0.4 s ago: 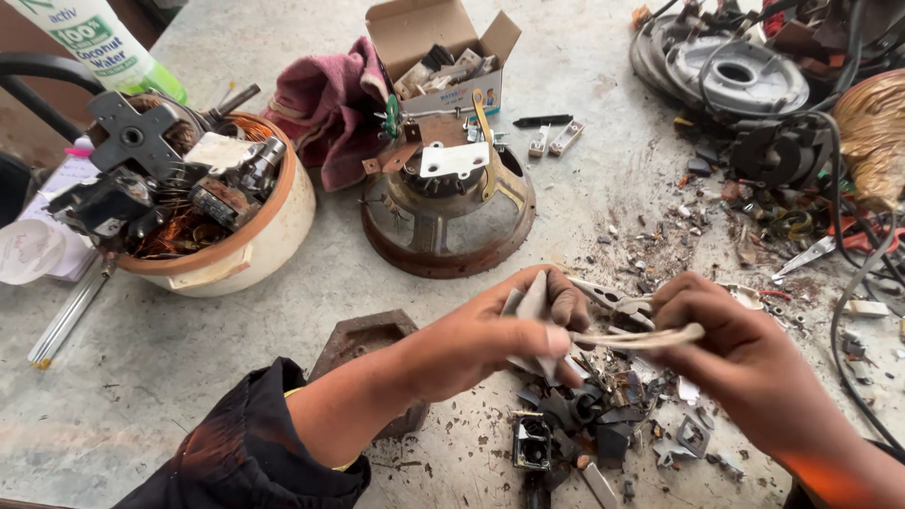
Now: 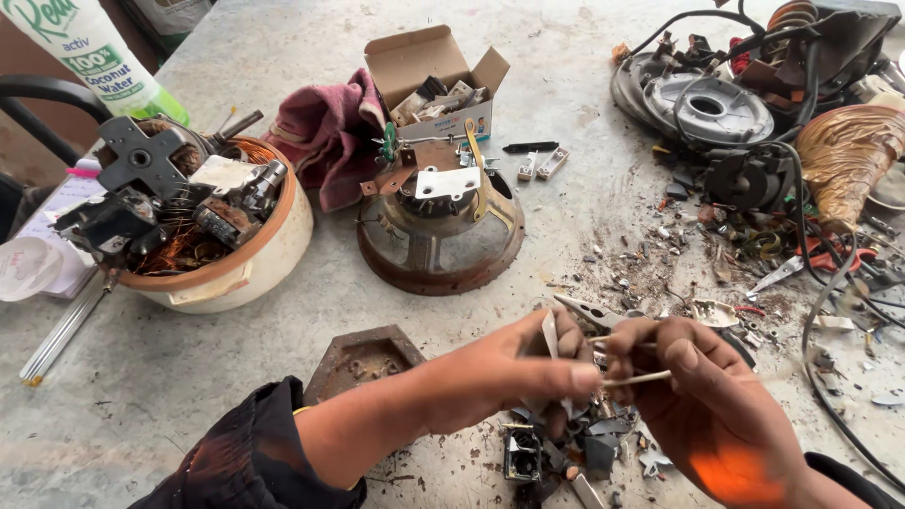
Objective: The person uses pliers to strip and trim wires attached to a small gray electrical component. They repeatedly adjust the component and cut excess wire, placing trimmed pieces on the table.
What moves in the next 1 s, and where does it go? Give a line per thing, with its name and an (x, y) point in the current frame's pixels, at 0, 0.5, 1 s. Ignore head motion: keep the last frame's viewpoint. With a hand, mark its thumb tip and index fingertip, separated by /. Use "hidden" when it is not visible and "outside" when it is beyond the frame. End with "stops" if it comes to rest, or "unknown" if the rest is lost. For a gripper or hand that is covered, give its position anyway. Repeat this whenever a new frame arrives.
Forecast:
small gray electrical component: (553, 346) (406, 237) (500, 295)
off-white wire: (643, 373) (883, 271) (789, 275)
left hand: (580, 379)/(574, 352) (465, 275)/(474, 260) (544, 317)/(517, 300)
right hand: (683, 340)/(662, 358) (801, 260)/(764, 291) (755, 277)/(759, 285)

